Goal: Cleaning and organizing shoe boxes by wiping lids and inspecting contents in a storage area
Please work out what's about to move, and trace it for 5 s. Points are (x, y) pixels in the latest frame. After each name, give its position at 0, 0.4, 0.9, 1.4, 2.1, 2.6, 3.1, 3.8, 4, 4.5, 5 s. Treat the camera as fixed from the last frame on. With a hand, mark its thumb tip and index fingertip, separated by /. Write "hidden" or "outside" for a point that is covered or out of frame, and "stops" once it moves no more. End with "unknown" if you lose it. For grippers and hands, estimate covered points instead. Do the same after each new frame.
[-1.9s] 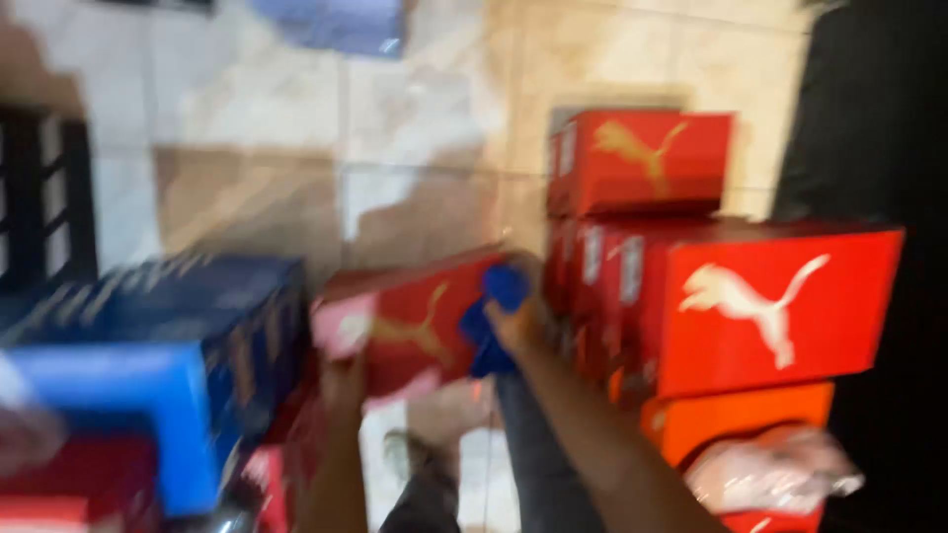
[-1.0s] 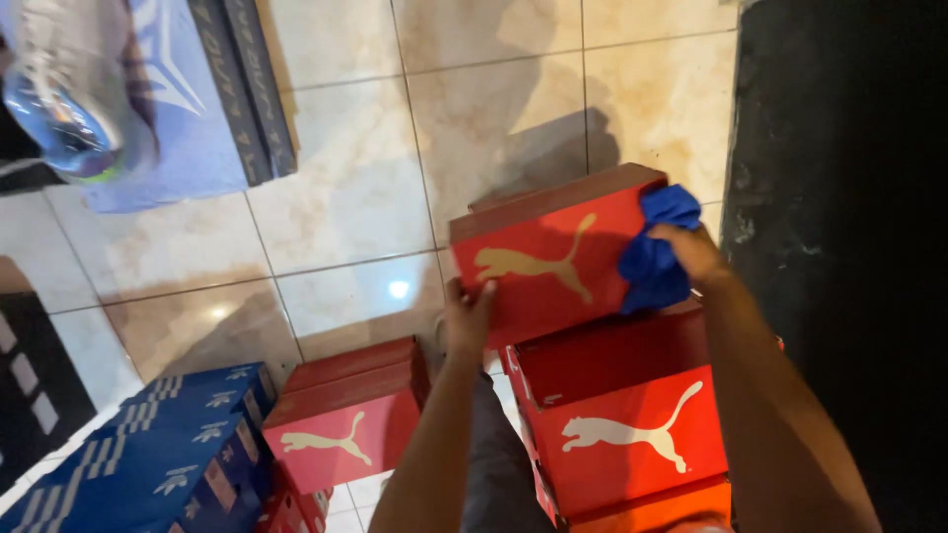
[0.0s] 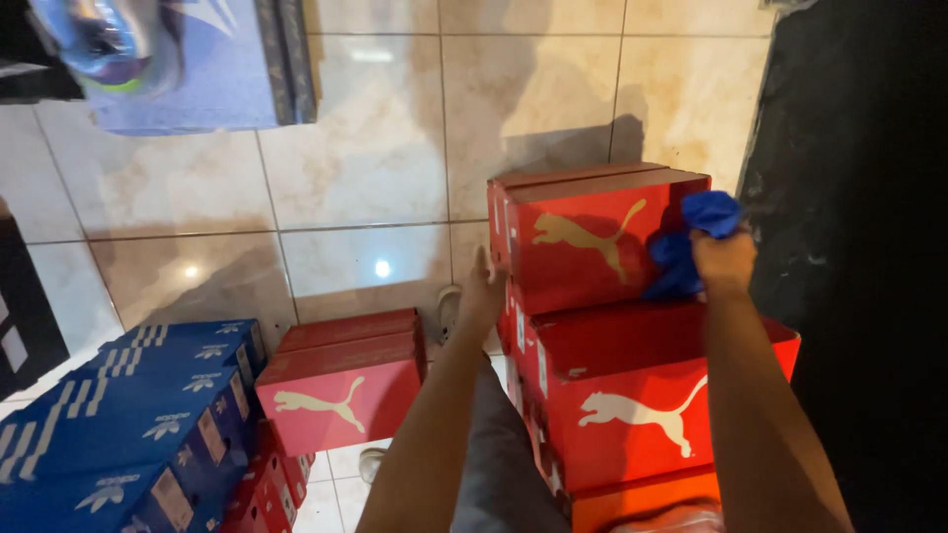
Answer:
blue cleaning cloth: (690, 241) (658, 361) (379, 458) (322, 391) (305, 437) (303, 428) (327, 403) (293, 437) (311, 435) (293, 431) (294, 424)
red Puma shoe box: (595, 240) (540, 271) stops
red Puma shoe box: (341, 394) (341, 394) (341, 394) (341, 394) (360, 392) (370, 380) (356, 378) (354, 383) (356, 379) (352, 385) (355, 373)
left hand: (488, 253)/(482, 249) (362, 420)/(357, 402) (314, 437)/(291, 417) (290, 419)/(262, 403) (227, 378)/(221, 361) (239, 382)/(243, 364) (235, 381)/(256, 370) (230, 384)/(243, 366) (231, 383)/(241, 364) (212, 396)/(218, 370) (225, 384)/(233, 364)
right hand: (700, 232)/(720, 227) (673, 377)/(712, 369) (374, 444)/(410, 410) (310, 425)/(299, 396) (279, 431)/(247, 413) (281, 426)/(261, 406) (263, 371)/(283, 353) (262, 415)/(247, 405) (307, 451)/(285, 437) (290, 450)/(261, 435) (287, 457)/(265, 438)

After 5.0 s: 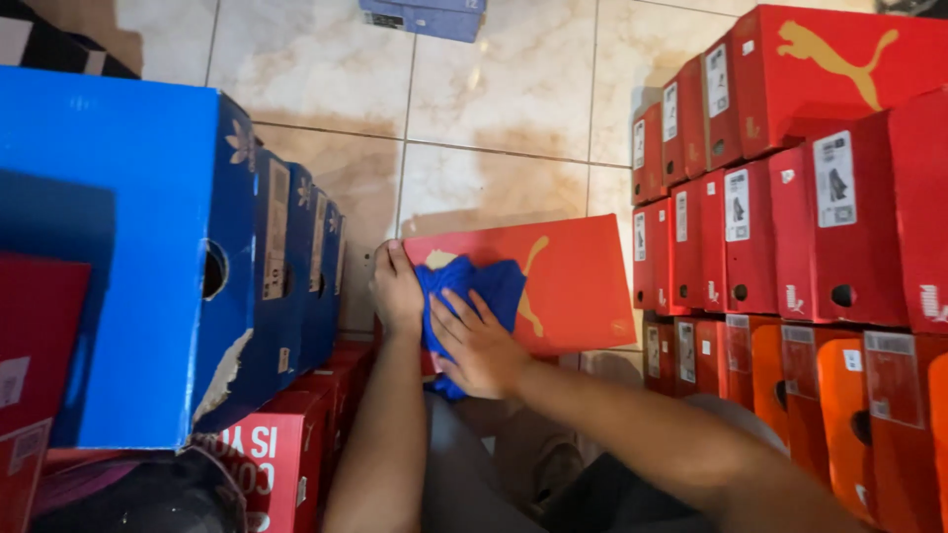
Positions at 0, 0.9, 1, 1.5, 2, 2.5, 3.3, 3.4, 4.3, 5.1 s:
blue cleaning cloth: (471, 303) (571, 293) (566, 285) (615, 320) (592, 344) (611, 260) (587, 256) (582, 258) (552, 340) (596, 295)
red Puma shoe box: (521, 292) (523, 288) (523, 287) (518, 283) (522, 289) (527, 278) (528, 254) (528, 251) (522, 235) (525, 264)
left hand: (394, 242)/(395, 241) (427, 234)/(407, 226) (426, 233)/(409, 227) (423, 231)/(412, 232) (423, 236)/(412, 233) (482, 251)/(456, 259) (486, 250)/(466, 250) (487, 247)/(468, 247) (480, 235)/(462, 227) (485, 258)/(469, 253)
right hand: (445, 361)/(430, 318) (564, 244)/(598, 200) (572, 231)/(607, 201) (596, 288)/(605, 284) (600, 295)/(609, 298) (597, 221)/(612, 212) (605, 183)/(603, 178) (597, 193)/(597, 184) (610, 296)/(591, 299) (606, 257)/(596, 268)

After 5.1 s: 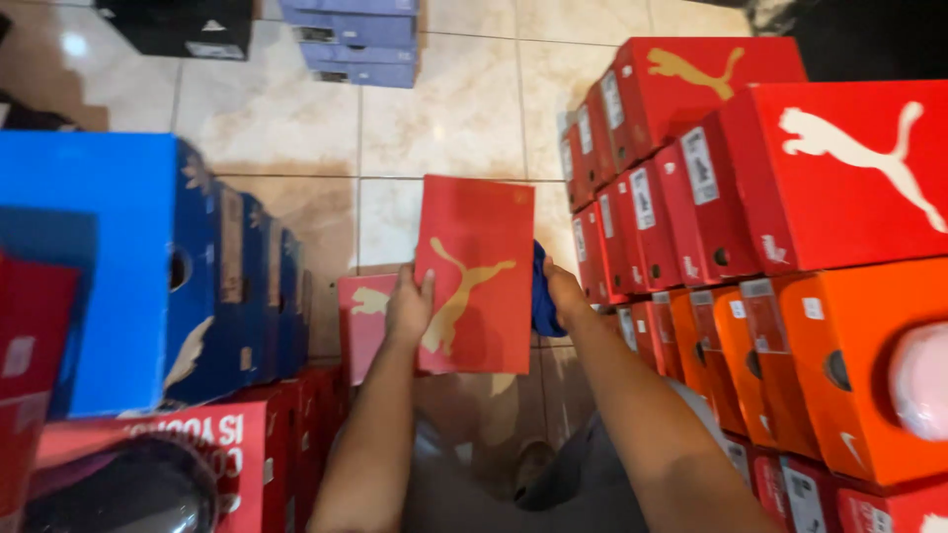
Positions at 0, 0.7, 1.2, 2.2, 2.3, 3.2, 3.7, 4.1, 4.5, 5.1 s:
blue cleaning cloth: (544, 296) (417, 318) (430, 297) (431, 248) (411, 291) (435, 244) (583, 236) (560, 262) (558, 284) (550, 282)
red Puma shoe box: (474, 275) (457, 287) (460, 284) (469, 267) (466, 264) (469, 259) (476, 274) (480, 282) (474, 285) (459, 290)
left hand: (432, 272)/(420, 270) (370, 268)/(353, 227) (366, 262)/(352, 223) (364, 252)/(352, 215) (359, 251)/(346, 215) (373, 255)/(358, 215) (434, 257)/(411, 213) (453, 282)/(411, 253) (473, 263)/(474, 222) (411, 288)/(371, 286)
right hand: (546, 261)/(540, 273) (399, 317)/(410, 296) (411, 256)/(429, 222) (399, 212)/(404, 182) (393, 298)/(387, 266) (417, 201)/(417, 177) (627, 237)/(619, 223) (612, 227)/(606, 227) (526, 255)/(558, 236) (522, 267)/(550, 252)

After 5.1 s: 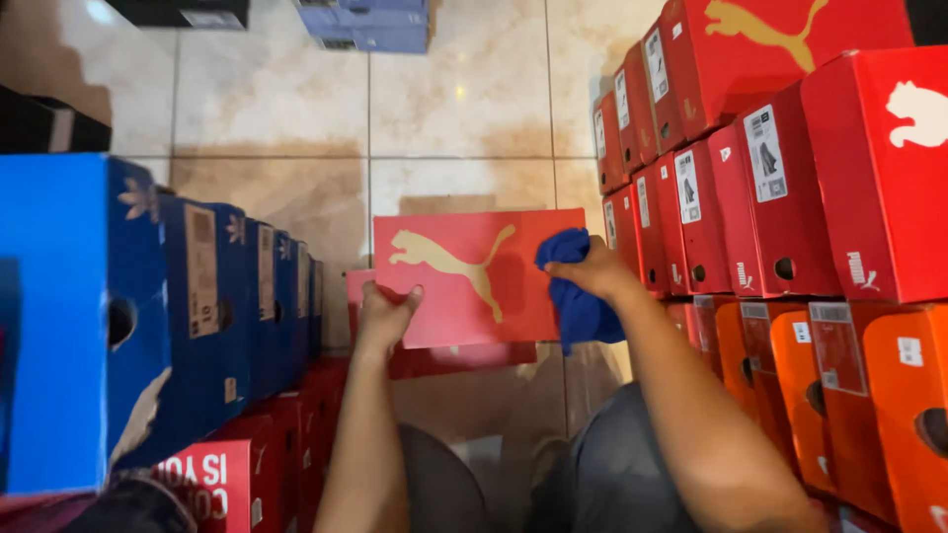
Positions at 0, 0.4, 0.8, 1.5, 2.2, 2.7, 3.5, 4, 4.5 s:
blue cleaning cloth: (578, 289) (589, 336) (838, 380) outside outside outside (530, 313) (567, 220) (476, 192)
red Puma shoe box: (481, 278) (485, 341) (568, 384) (867, 37) (814, 139) (787, 93) stops
red Puma shoe box: (444, 357) (444, 357) (444, 357) (444, 357) (444, 357) (444, 357) (452, 312) (496, 227) (508, 219)
left hand: (424, 295)/(382, 288) (433, 337)/(393, 328) (454, 392)/(372, 379) outside (806, 43)/(741, 52) (555, 205)/(531, 204) (378, 291)/(356, 315) (424, 210)/(410, 223) (418, 194)/(410, 198)
right hand: (546, 272)/(580, 252) (559, 308)/(587, 293) (813, 344)/(808, 318) outside outside outside (514, 290)/(529, 291) (560, 192)/(581, 186) (458, 211)/(451, 180)

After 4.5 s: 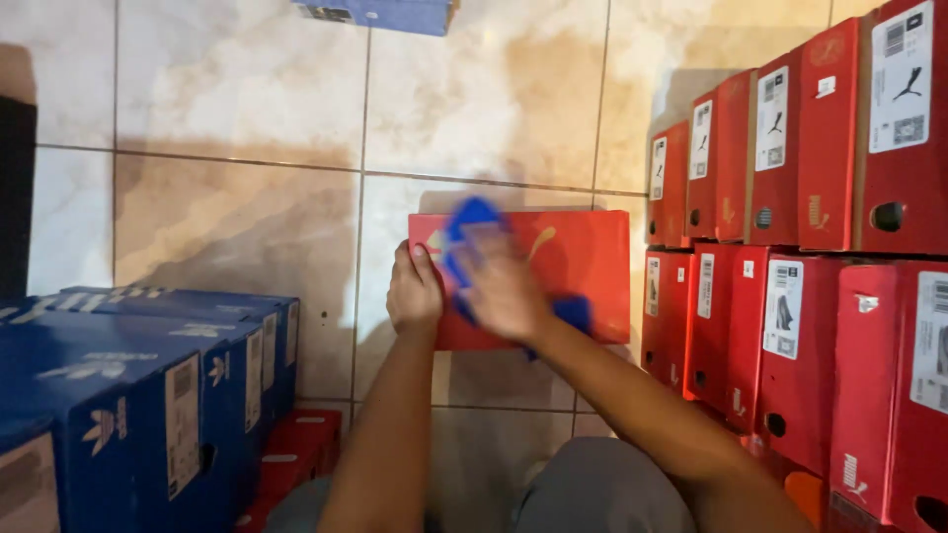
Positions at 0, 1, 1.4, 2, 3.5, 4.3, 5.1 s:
blue cleaning cloth: (486, 266) (583, 271) (448, 277) (439, 319) (542, 306) (475, 309) (554, 274)
red Puma shoe box: (521, 278) (513, 282) (522, 285) (511, 286) stops
right hand: (461, 289)/(456, 247) (563, 198)/(570, 199) (423, 272)/(410, 236) (453, 319)/(421, 282) (543, 322)/(538, 277) (464, 296)/(462, 244) (593, 232)/(605, 233)

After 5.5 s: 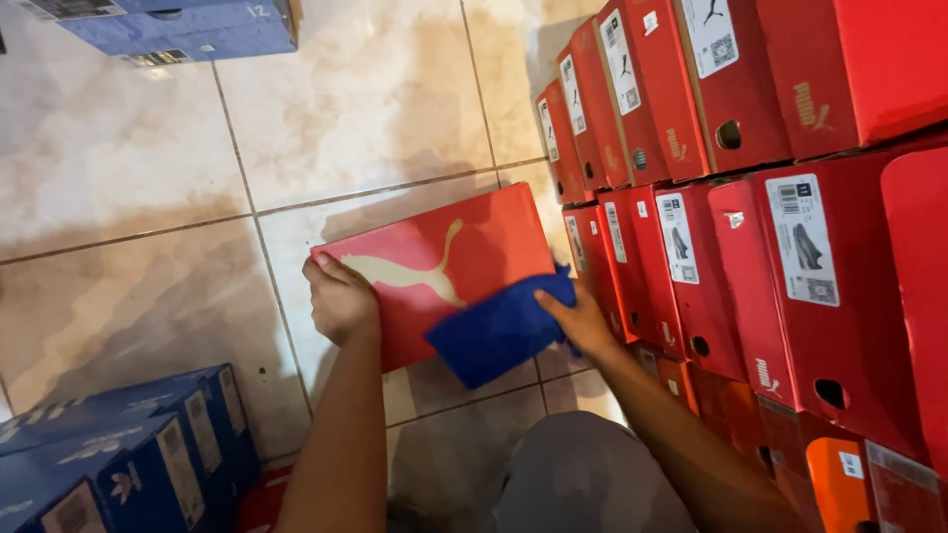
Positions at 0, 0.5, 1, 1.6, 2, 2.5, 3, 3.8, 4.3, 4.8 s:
blue cleaning cloth: (501, 326) (506, 278) (456, 364) (459, 353) (487, 310) (502, 393) (533, 266) (338, 233) (370, 256) (280, 345)
red Puma shoe box: (437, 274) (426, 291) (410, 290) (402, 280) (389, 242) (396, 243) (445, 283) (389, 299) stops
left hand: (321, 257)/(315, 259) (339, 278)/(325, 287) (361, 270)/(339, 266) (349, 262)/(323, 265) (342, 257)/(318, 270) (345, 258)/(326, 270) (384, 263)/(376, 257) (232, 232)/(231, 200) (225, 237)/(226, 206) (228, 237)/(231, 208)
right hand: (530, 292)/(540, 290) (516, 237)/(539, 225) (464, 320)/(470, 308) (465, 316)/(474, 285) (502, 288)/(511, 279) (496, 382)/(496, 358) (535, 249)/(536, 246) (336, 262)/(341, 230) (385, 286)/(382, 263) (296, 389)/(293, 349)

